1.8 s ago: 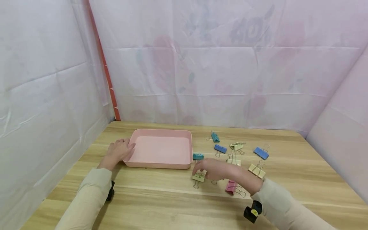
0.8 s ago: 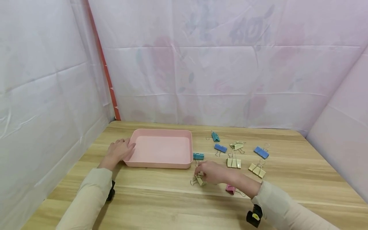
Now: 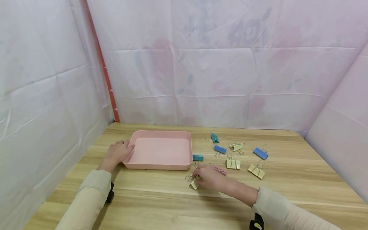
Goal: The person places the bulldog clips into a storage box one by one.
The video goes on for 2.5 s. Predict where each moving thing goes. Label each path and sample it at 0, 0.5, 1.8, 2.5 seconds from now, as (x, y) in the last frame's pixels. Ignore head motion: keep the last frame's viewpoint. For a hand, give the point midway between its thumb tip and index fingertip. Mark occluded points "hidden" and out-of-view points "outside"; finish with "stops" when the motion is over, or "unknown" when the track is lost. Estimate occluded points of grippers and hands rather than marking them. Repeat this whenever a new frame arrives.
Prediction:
yellow bulldog clip: (194, 185) (194, 185) (191, 173) (185, 158)
right hand: (200, 182) (202, 181) (200, 172) (194, 157)

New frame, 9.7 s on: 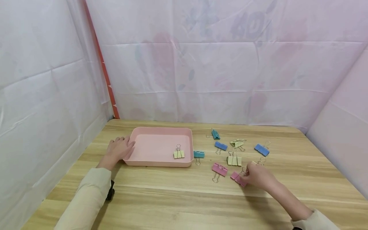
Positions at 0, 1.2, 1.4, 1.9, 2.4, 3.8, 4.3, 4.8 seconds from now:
pink bulldog clip: (239, 179) (240, 177) (240, 175) (240, 172) (239, 170) (226, 161) (220, 159) (213, 156)
right hand: (251, 180) (251, 177) (252, 175) (252, 172) (250, 170) (236, 162) (230, 159) (223, 156)

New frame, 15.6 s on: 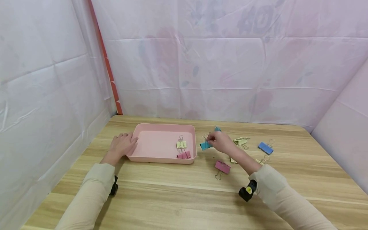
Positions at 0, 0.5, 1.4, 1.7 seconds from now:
teal bulldog clip: (206, 146) (202, 143) (197, 141) (195, 142)
right hand: (214, 143) (211, 140) (206, 139) (202, 139)

